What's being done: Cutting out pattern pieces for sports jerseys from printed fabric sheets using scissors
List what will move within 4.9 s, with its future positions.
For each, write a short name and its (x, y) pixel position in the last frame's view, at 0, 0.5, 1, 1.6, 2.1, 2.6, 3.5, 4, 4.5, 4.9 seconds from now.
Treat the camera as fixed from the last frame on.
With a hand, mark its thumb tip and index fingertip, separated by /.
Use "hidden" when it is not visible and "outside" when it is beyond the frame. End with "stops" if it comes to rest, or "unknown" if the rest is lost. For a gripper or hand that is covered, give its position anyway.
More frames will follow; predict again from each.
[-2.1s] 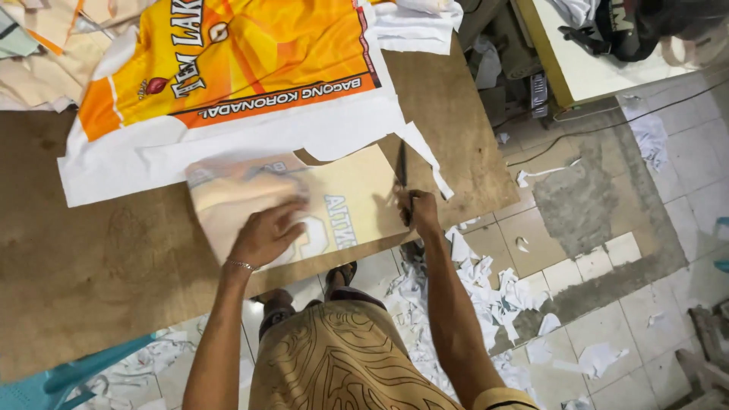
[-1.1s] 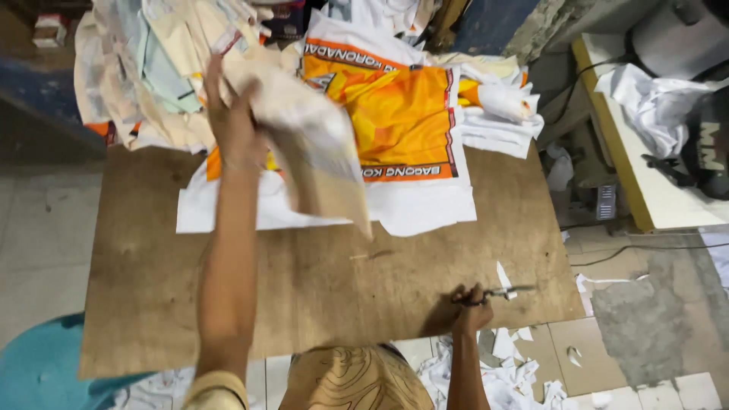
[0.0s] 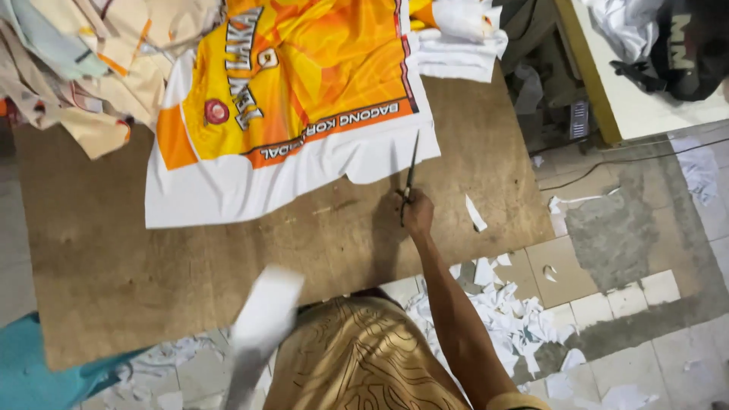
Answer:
black-handled scissors: (409, 186) (411, 194) (461, 196) (490, 179) stops
orange Team Lakay jersey sheet: (290, 91) (305, 118) (278, 220) (268, 236) (287, 210) (278, 83) (290, 116) (303, 149) (301, 178) (295, 253)
left hand: (252, 359)/(246, 335) (213, 242)/(177, 238) (410, 267)/(400, 235) (299, 228)/(266, 204) (184, 281)/(155, 299) (12, 56)/outside (157, 211)/(135, 210) (198, 219)/(196, 198) (168, 277)/(172, 269) (190, 362)/(186, 345)
right hand: (397, 195)/(404, 196) (412, 219)/(416, 205) (452, 213)/(464, 205) (338, 254)/(349, 221) (417, 255)/(433, 251) (515, 11)/outside (460, 147)/(478, 127) (468, 191)/(484, 178) (481, 219)/(492, 207) (504, 280)/(501, 274)

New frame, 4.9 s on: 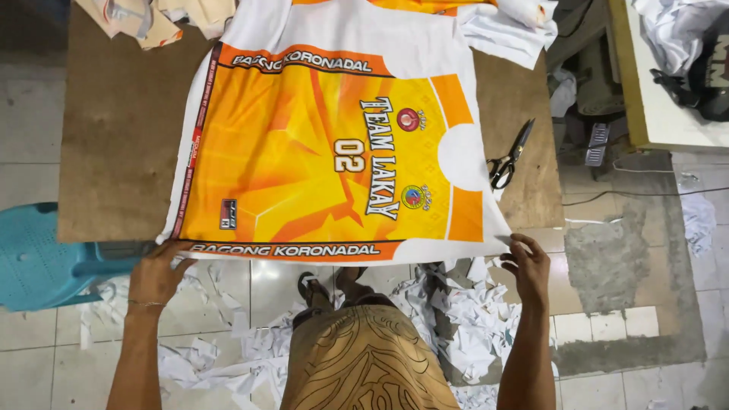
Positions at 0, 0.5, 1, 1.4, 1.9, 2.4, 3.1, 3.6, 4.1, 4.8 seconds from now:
orange Team Lakay jersey sheet: (330, 154) (344, 132) (338, 110) (350, 145) (348, 148) (354, 149) (347, 144) (342, 145) (351, 133) (343, 137)
left hand: (191, 260)/(190, 244) (184, 154)/(179, 160) (280, 138)/(253, 111) (249, 106)/(231, 84) (189, 93)/(184, 85) (194, 107)/(199, 95) (196, 103)/(201, 100) (198, 105)/(202, 102) (190, 110)/(168, 104) (205, 98)/(197, 88)
right hand: (514, 242)/(511, 238) (518, 166)/(514, 159) (417, 151)/(426, 138) (429, 164)/(440, 153) (446, 117)/(453, 103) (445, 122)/(447, 112) (449, 120)/(451, 121) (449, 116)/(450, 116) (437, 134)/(442, 124) (418, 168)/(427, 157)

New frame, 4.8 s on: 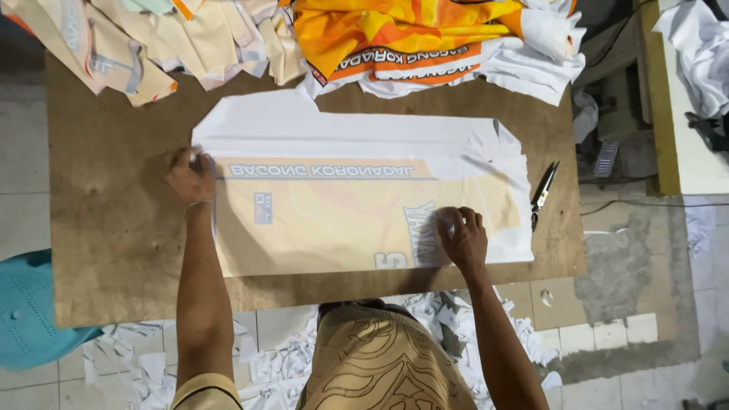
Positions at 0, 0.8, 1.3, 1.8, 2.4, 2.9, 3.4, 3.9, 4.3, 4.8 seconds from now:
black-handled scissors: (541, 198) (541, 198) (541, 198) (541, 198) (539, 205) (522, 301) (447, 288) (445, 284) (439, 277) (432, 263)
orange Team Lakay jersey sheet: (359, 194) (302, 201) (335, 200) (351, 199) (344, 198) (319, 201) (323, 203) (328, 201) (326, 197) (332, 185)
left hand: (206, 155)/(196, 146) (347, 163)/(348, 152) (437, 160)/(438, 155) (439, 154)/(440, 130) (474, 224)/(470, 194) (430, 238)/(429, 214) (430, 250)/(426, 219) (429, 249)/(425, 219) (428, 247)/(426, 218) (421, 231)/(423, 216)
right hand: (439, 224)/(448, 211) (492, 240)/(498, 233) (472, 247)/(474, 246) (484, 241)/(490, 225) (516, 224)/(536, 213) (491, 324)/(514, 309) (427, 312)/(446, 305) (428, 305)/(440, 299) (415, 288)/(428, 298) (408, 264)/(417, 280)

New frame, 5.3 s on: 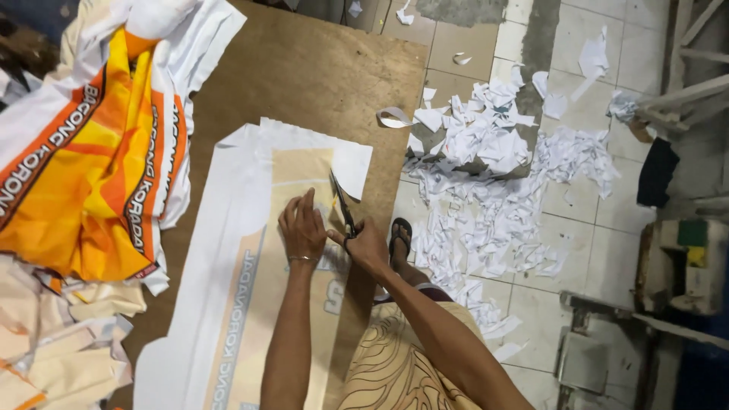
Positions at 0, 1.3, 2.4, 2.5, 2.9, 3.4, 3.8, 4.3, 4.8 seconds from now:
black-handled scissors: (344, 208) (364, 175) (330, 133) (328, 134) (310, 135) (307, 131) (282, 110) (260, 119) (263, 136)
orange Team Lakay jersey sheet: (262, 279) (253, 289) (257, 289) (256, 290) (255, 290) (254, 309) (256, 309) (264, 304) (271, 302)
left hand: (315, 211)/(312, 190) (341, 215)/(315, 194) (340, 180)/(313, 173) (340, 180)/(313, 171) (342, 178)/(313, 169) (344, 176)/(315, 171) (358, 138)/(321, 137) (346, 125)/(313, 134) (343, 123)/(306, 132)
right hand: (326, 235)/(355, 232) (382, 198)/(388, 176) (355, 146)/(349, 133) (351, 149)/(351, 135) (335, 147)/(329, 132) (336, 133)/(329, 126) (301, 107)/(289, 103) (278, 101)/(263, 105) (284, 119)/(267, 121)

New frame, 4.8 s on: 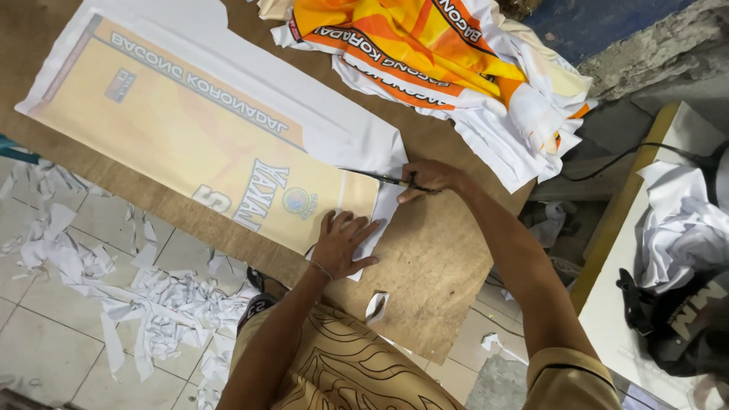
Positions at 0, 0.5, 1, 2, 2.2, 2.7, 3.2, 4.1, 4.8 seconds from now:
black-handled scissors: (387, 179) (368, 177) (349, 180) (293, 165) (302, 157) (325, 136) (311, 126) (260, 101) (213, 75)
orange Team Lakay jersey sheet: (211, 137) (204, 141) (208, 125) (197, 112) (198, 110) (198, 123) (195, 119) (179, 124) (181, 114)
left hand: (378, 261)/(379, 221) (375, 259)/(377, 223) (274, 190)/(274, 177) (253, 185)/(266, 172) (259, 187)/(266, 171) (276, 200)/(275, 168) (273, 203)/(275, 172) (218, 150)/(220, 126) (208, 148)/(217, 126)
right hand: (397, 205)/(404, 186) (375, 205)/(385, 186) (346, 211)/(365, 193) (266, 182)/(289, 189) (272, 180)/(310, 179) (323, 157)/(340, 145) (306, 153)/(323, 137) (256, 129)/(278, 114) (207, 106)/(232, 83)

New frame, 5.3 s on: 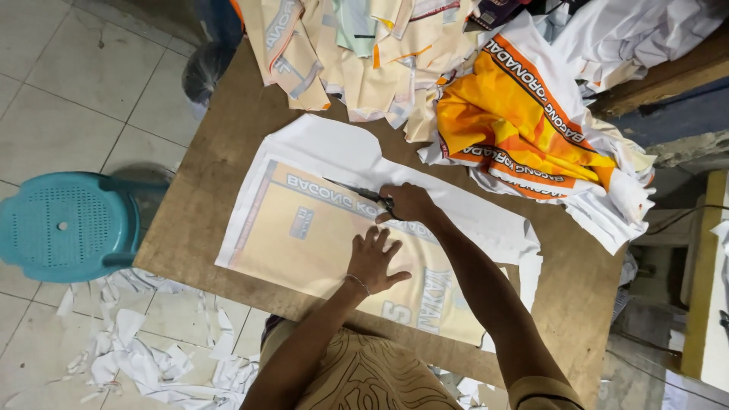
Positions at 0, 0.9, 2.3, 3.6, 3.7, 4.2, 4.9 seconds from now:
black-handled scissors: (369, 195) (322, 179) (463, 269) (340, 347) (341, 344) (344, 324) (354, 285)
orange Team Lakay jersey sheet: (364, 245) (368, 239) (376, 261) (446, 282) (445, 281) (448, 281) (452, 277)
left hand: (410, 275)/(397, 245) (408, 279)/(396, 246) (351, 290)/(351, 276) (336, 306)/(327, 290) stops
right hand: (373, 224)/(381, 198) (325, 210)/(336, 184) (464, 294)/(475, 284) (322, 362)/(333, 361) (322, 362)/(334, 362) (328, 339)/(337, 339) (348, 288)/(345, 304)

